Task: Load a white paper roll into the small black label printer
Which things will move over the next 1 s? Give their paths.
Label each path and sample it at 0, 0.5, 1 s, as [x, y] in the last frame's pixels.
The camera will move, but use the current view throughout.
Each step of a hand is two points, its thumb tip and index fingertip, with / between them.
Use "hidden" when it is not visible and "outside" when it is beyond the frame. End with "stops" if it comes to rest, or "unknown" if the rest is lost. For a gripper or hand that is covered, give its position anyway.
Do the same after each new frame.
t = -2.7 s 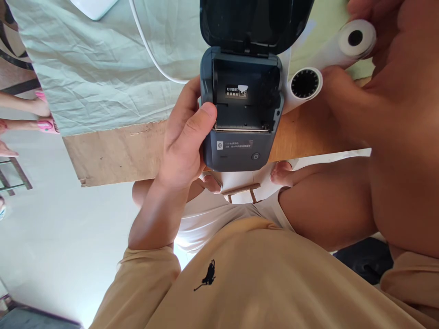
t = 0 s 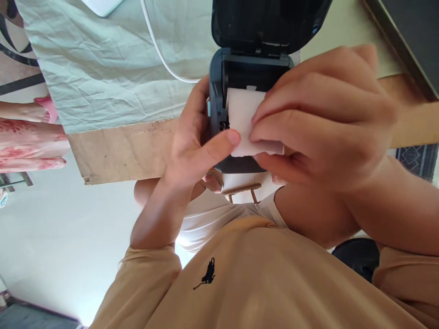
white paper roll with narrow core: [250, 117] [253, 118] [252, 150]
left hand: [262, 132]/[233, 92] [239, 135]/[229, 95] [257, 113]/[236, 91]

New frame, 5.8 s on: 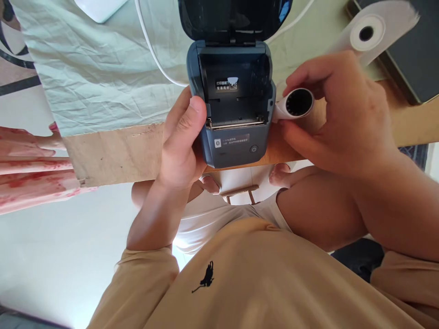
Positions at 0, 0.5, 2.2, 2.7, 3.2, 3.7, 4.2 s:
small black label printer: [232, 102] [232, 103] [236, 112] [245, 115] [242, 115] [240, 113] [240, 108]
white paper roll with wide black core: [296, 104] [293, 102] [239, 118] [250, 152] [241, 150] [247, 152] [237, 145]
left hand: [231, 59]/[240, 82] [238, 78]/[225, 102] [239, 136]/[219, 93] [255, 40]/outside [245, 120]/[225, 96] [255, 133]/[231, 93] [227, 31]/[252, 43]

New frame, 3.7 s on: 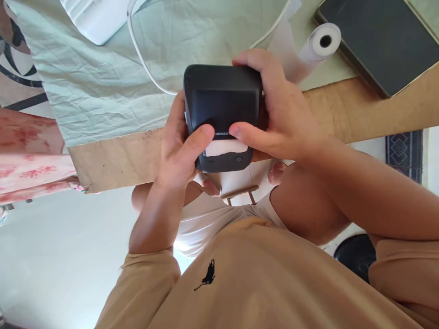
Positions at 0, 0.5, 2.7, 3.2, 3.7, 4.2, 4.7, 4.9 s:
white paper roll with narrow core: [320, 46] [320, 46] [320, 46] [320, 46] [320, 46] [319, 59] [314, 56] [313, 56]
white paper roll with wide black core: [225, 147] [223, 144] hidden [287, 98] [275, 98] stops
left hand: [227, 130]/[213, 99] [200, 50]/[229, 56] [187, 106]/[217, 104] [178, 99]/[215, 98] [169, 88]/[214, 97] unknown
right hand: [224, 127]/[221, 67] [229, 131]/[219, 52] unknown

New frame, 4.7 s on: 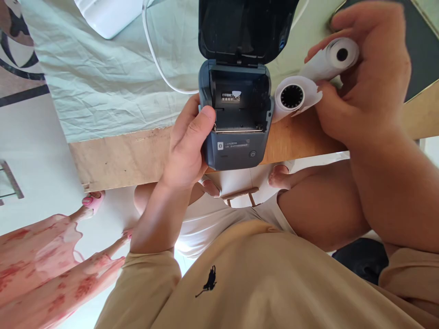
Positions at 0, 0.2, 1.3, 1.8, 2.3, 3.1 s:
white paper roll with narrow core: [334, 59] [333, 59] [239, 102] [234, 118] [238, 145] hidden
left hand: [161, 88]/[226, 97] [165, 88]/[229, 97] [224, 101]/[229, 107] [226, 157]/[207, 79] [226, 151]/[214, 85] [238, 121]/[230, 94]
right hand: [316, 95]/[315, 32] [308, 92]/[305, 45] [237, 109]/[242, 78] [270, 126]/[259, 109] unknown

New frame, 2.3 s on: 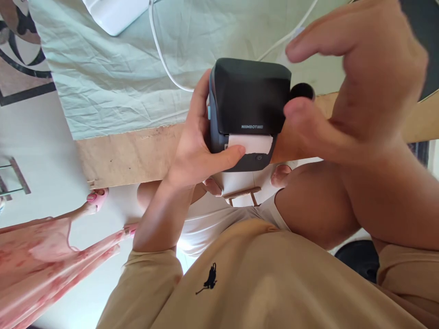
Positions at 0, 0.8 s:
left hand: [233, 149]/[221, 83] [248, 118]/[238, 91]

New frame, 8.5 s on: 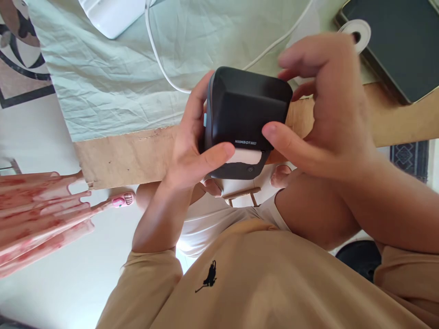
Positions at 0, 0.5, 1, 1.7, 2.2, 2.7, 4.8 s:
white paper roll with wide black core: [244, 156] [236, 153] [237, 149] [233, 152] [242, 137] [253, 131] [296, 95]
left hand: [243, 146]/[233, 78] [249, 127]/[225, 113] [222, 81]/[219, 111] [221, 86]/[199, 128] [236, 103]/[232, 102] [209, 67]/[234, 44] [239, 98]/[233, 106]
right hand: [262, 138]/[258, 79] [247, 145]/[243, 86] [265, 132]/[244, 81] [250, 150]/[244, 73] unknown

